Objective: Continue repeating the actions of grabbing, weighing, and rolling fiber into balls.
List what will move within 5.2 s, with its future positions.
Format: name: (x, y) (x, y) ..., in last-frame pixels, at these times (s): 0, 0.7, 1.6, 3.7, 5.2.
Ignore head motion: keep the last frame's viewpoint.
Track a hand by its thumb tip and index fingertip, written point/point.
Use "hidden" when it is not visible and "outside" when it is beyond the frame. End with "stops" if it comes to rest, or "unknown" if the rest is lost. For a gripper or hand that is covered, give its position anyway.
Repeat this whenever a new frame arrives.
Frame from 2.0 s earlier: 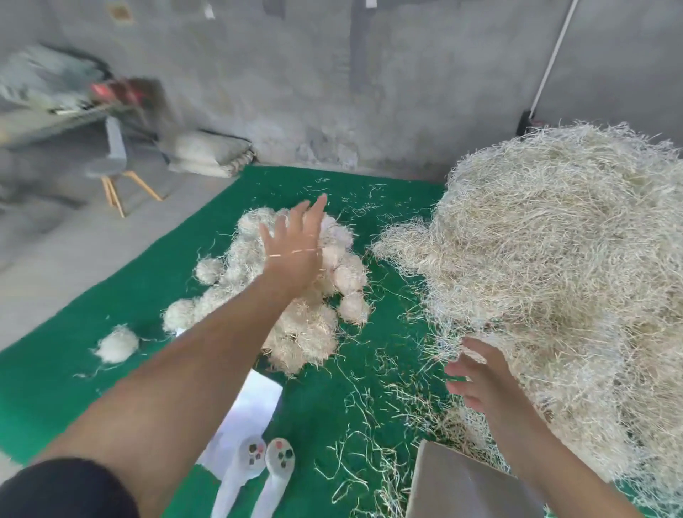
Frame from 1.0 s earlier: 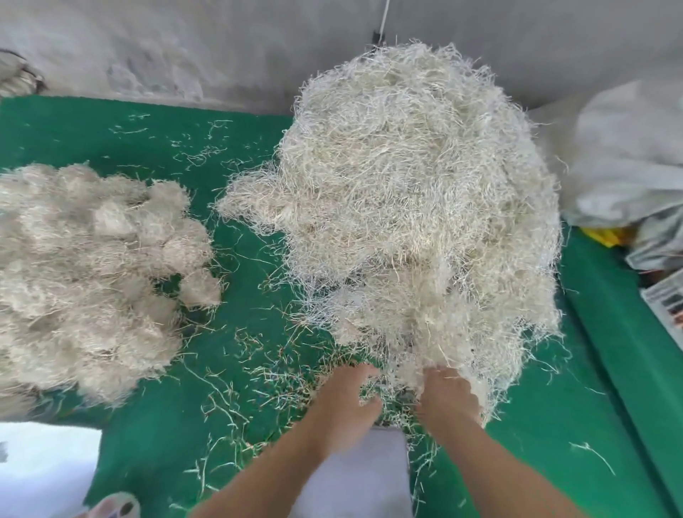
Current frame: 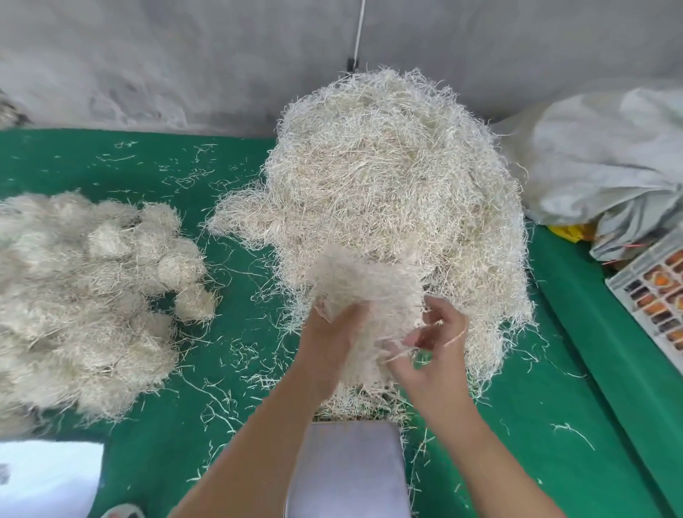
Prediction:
bunch of pale fiber: (368, 310) (355, 303) (349, 326) (322, 311) (358, 446)
left hand: (370, 306)/(361, 293) (290, 300)/(296, 317) (314, 287)/(311, 279) (283, 290)/(296, 263) (357, 427)/(344, 401)
right hand: (382, 356)/(422, 299) (438, 311)/(439, 308) (365, 361)/(375, 321) (385, 273)/(382, 256) (350, 425)/(354, 392)

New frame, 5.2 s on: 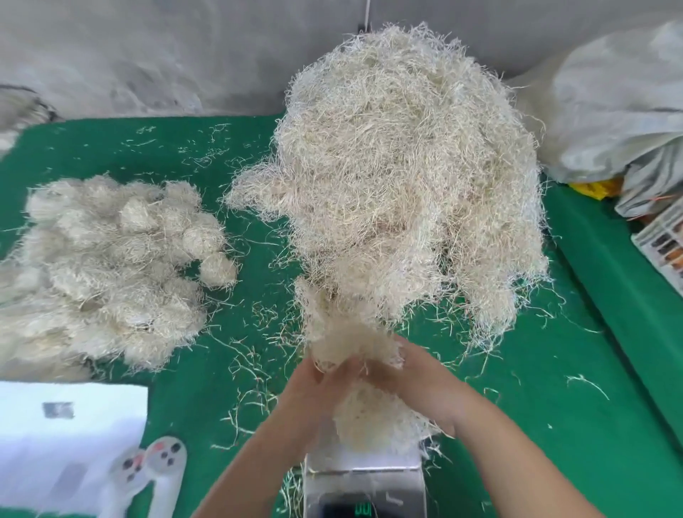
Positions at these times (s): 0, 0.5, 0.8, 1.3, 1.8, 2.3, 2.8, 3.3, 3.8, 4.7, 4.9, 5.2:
bunch of pale fiber: (365, 382) (364, 417) (373, 434) (373, 434) (373, 434) (366, 369) (376, 286) (401, 262) (381, 297) (363, 298) (354, 282) (364, 267)
left hand: (362, 362)/(353, 345) (314, 394)/(285, 365) (342, 409)/(340, 366) (355, 436)/(365, 410) (349, 436)/(349, 395) (363, 349)/(360, 341) (376, 282)/(352, 254) (404, 230)/(431, 244) (388, 262)/(416, 261) (343, 261)/(386, 272) (327, 240)/(344, 220) (383, 240)/(354, 198)
right hand: (355, 360)/(362, 338) (383, 373)/(405, 343) (384, 401)/(396, 351) (374, 442)/(375, 380) (374, 464)/(382, 376) (345, 368)/(357, 338) (365, 305)/(348, 275) (376, 279)/(372, 224) (364, 240)/(351, 242) (351, 272)/(341, 224) (352, 236)/(313, 254) (387, 213)/(345, 253)

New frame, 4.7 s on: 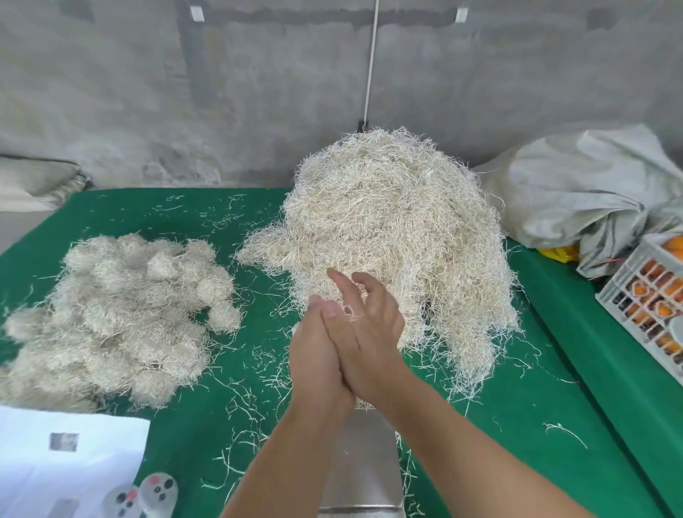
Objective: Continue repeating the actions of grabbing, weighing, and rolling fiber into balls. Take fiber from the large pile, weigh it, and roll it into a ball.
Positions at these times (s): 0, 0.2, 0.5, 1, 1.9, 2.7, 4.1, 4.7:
bunch of pale fiber: (344, 320) (338, 310) (345, 298) (250, 284) (116, 263) hidden hidden hidden
bunch of pale fiber: hidden hidden hidden hidden (312, 340) (339, 327) (299, 349) (308, 301)
left hand: (330, 292)/(362, 302) (318, 275)/(331, 263) (357, 275)/(339, 248) (321, 286)/(352, 293) (222, 271)/(205, 239) (344, 351)/(341, 336) (296, 361)/(296, 359) (317, 295)/(321, 294)
right hand: (332, 295)/(329, 266) (336, 273)/(308, 288) (362, 259)/(332, 288) (316, 283)/(318, 267) (318, 338)/(323, 319) (345, 374)/(350, 339) (403, 306)/(399, 305) (361, 293)/(380, 260)

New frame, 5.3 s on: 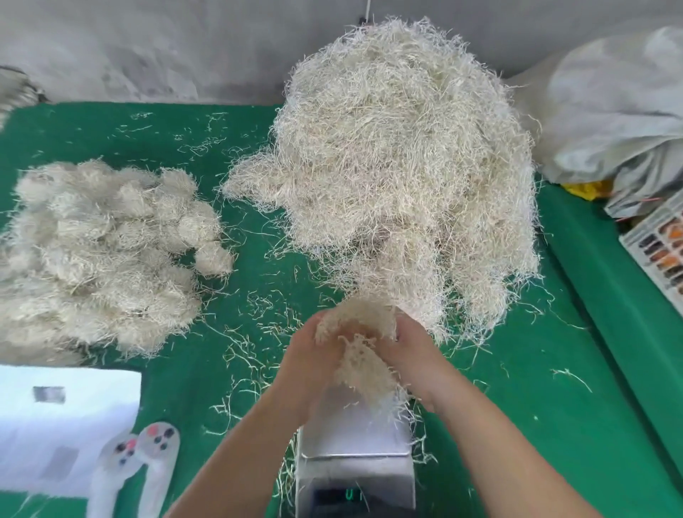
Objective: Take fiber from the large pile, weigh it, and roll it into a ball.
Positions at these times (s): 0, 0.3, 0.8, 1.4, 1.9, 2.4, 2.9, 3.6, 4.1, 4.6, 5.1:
bunch of pale fiber: (361, 347) (352, 401) (355, 413) stops
small tuft of pale fiber: hidden hidden hidden hidden hidden (387, 301) (392, 269) (384, 271) (374, 268) (347, 282) (363, 283)
left hand: (352, 330)/(357, 320) (335, 373)/(320, 362) (336, 400)/(336, 358) (326, 424)/(336, 388) (348, 446)/(338, 385) (341, 358)/(337, 319) (387, 285)/(383, 262) (293, 177)/(314, 178) (341, 267)/(334, 249) (326, 290)/(305, 246) (348, 273)/(347, 250)
right hand: (356, 332)/(356, 317) (368, 375)/(374, 363) (371, 406)/(374, 353) (362, 421)/(365, 366) (379, 413)/(379, 368) (384, 317)/(390, 305) (395, 288)/(415, 248) (416, 281)/(413, 254) (425, 247)/(412, 235) (450, 161)/(450, 163) (404, 288)/(393, 262)

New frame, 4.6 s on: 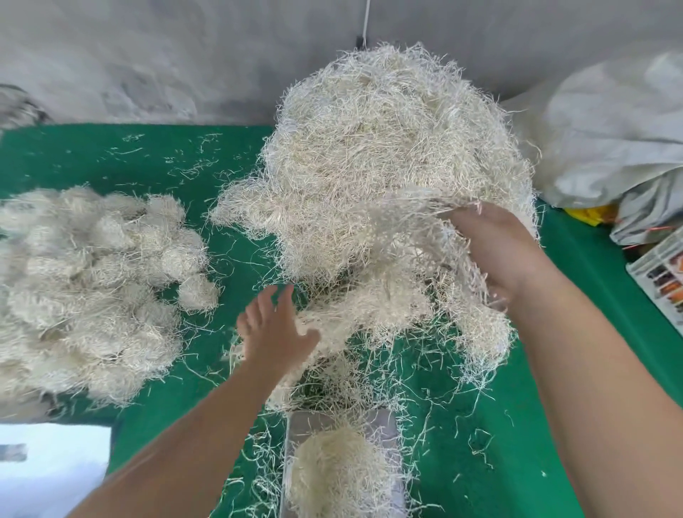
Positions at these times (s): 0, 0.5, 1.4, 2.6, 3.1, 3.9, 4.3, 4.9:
bunch of pale fiber: (339, 472) (339, 472) (339, 472) (318, 406) (341, 318) (377, 284) (410, 243) hidden
small tuft of pale fiber: (336, 323) (349, 342) hidden hidden hidden hidden hidden hidden
left hand: (314, 332)/(292, 284) (332, 329)/(329, 308) (336, 469)/(330, 411) (277, 358)/(298, 358) (332, 343)/(341, 323) (419, 264)/(443, 259) (404, 124)/(419, 88) unknown
right hand: (444, 207)/(443, 208) (394, 347)/(381, 318) (377, 467)/(380, 400) (328, 426)/(343, 369) (355, 307)/(347, 331) (400, 259)/(362, 263) (433, 92)/(397, 159) unknown

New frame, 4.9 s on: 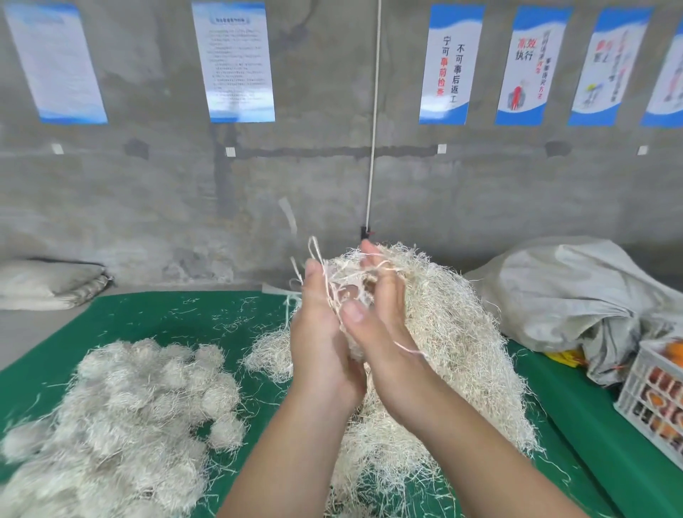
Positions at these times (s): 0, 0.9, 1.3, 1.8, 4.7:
bunch of pale fiber: (348, 304) (345, 337) (266, 355) (118, 419) hidden
loose clump of pale fiber: hidden hidden (297, 465) (297, 465) (232, 422)
left hand: (323, 257)/(360, 273) (351, 313)/(361, 325) (279, 379)/(271, 329) (224, 409)/(224, 364) (210, 434)/(209, 440)
right hand: (343, 301)/(355, 239) (346, 320)/(332, 300) (316, 355)/(321, 321) (311, 399)/(314, 373) (424, 410)/(418, 404)

